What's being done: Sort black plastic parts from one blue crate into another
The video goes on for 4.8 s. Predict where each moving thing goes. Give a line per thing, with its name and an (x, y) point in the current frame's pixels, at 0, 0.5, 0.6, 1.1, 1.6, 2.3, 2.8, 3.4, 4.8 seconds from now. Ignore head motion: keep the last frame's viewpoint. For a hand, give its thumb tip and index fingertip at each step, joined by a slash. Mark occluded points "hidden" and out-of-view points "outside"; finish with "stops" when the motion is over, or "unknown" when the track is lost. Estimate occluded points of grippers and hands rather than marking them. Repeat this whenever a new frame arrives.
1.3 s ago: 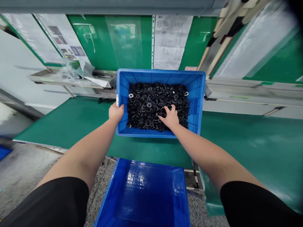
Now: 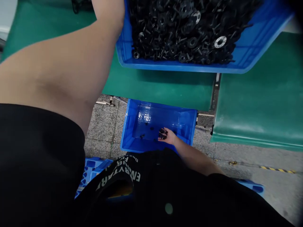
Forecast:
blue crate full of black parts: outside outside outside outside (187, 11) outside outside outside outside
handful of black plastic parts: (163, 134) (154, 131) (154, 131) (154, 131) (154, 131) (154, 131) (154, 131) hidden hidden
handful of black plastic parts: hidden hidden hidden hidden hidden (195, 56) (182, 59) (166, 114) hidden
right hand: (164, 128)/(161, 129) (229, 51)/(243, 27) (261, 17)/outside (250, 39)/(252, 48) (243, 52)/(241, 64) (188, 52)/(207, 37) (171, 63)/(181, 55) (160, 118)/(162, 113) (272, 88)/(270, 89)

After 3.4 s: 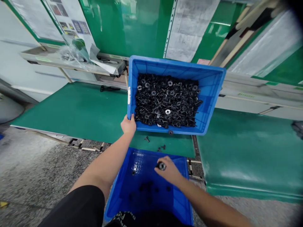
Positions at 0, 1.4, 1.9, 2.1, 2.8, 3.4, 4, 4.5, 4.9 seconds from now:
black plastic part: hidden (225, 145) (247, 155) stops
handful of black plastic parts: hidden hidden (164, 128) (167, 137) hidden hidden hidden hidden hidden
handful of black plastic parts: hidden hidden hidden hidden (169, 118) (160, 147) hidden hidden hidden
black plastic ring part: hidden hidden hidden hidden hidden (177, 135) (179, 129) hidden hidden
small black plastic part: hidden (157, 144) (157, 144) (157, 144) (157, 144) (157, 144) (157, 144) (157, 144) (155, 152)
right hand: (156, 170)/(158, 165) (229, 144)/(229, 144) (161, 131)/(162, 127) (163, 139)/(164, 136) (161, 121)/(169, 110) (158, 148)/(157, 145) (176, 128)/(176, 127) (159, 155)/(161, 148) (156, 151)/(155, 151)

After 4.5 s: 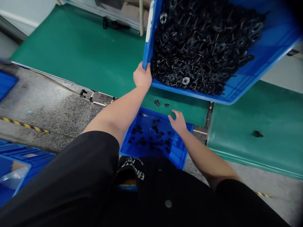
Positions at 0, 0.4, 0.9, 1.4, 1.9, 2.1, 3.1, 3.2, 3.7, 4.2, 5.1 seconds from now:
blue crate full of black parts: (206, 38) (202, 42) (202, 37) (203, 50) (199, 50) (200, 52) (212, 33) (212, 29) (206, 35) (211, 30) (207, 43)
small black plastic part: (167, 105) (166, 112) hidden hidden hidden hidden hidden hidden hidden hidden hidden
black plastic part: (157, 103) (157, 103) (159, 106) (259, 129) stops
handful of black plastic parts: hidden hidden hidden hidden hidden hidden (196, 82) (195, 89) (173, 126) hidden hidden
left hand: (148, 64)/(146, 66) (148, 65)/(146, 66) (147, 63)/(144, 69) (146, 66)/(143, 71) (145, 63)/(143, 69) (145, 64)/(143, 70) (147, 61)/(145, 65) (147, 61)/(145, 65) (148, 62)/(145, 64) (149, 62)/(146, 63) (146, 64)/(144, 68)
right hand: (168, 117)/(171, 111) (165, 113)/(164, 113) (157, 108)/(157, 103) (238, 117)/(249, 119) (213, 51)/(237, 36) (210, 34)/(232, 20) (199, 75)/(197, 74) (207, 80)/(196, 82) (180, 118)/(170, 118) (186, 107)/(184, 103) (184, 89)/(184, 80)

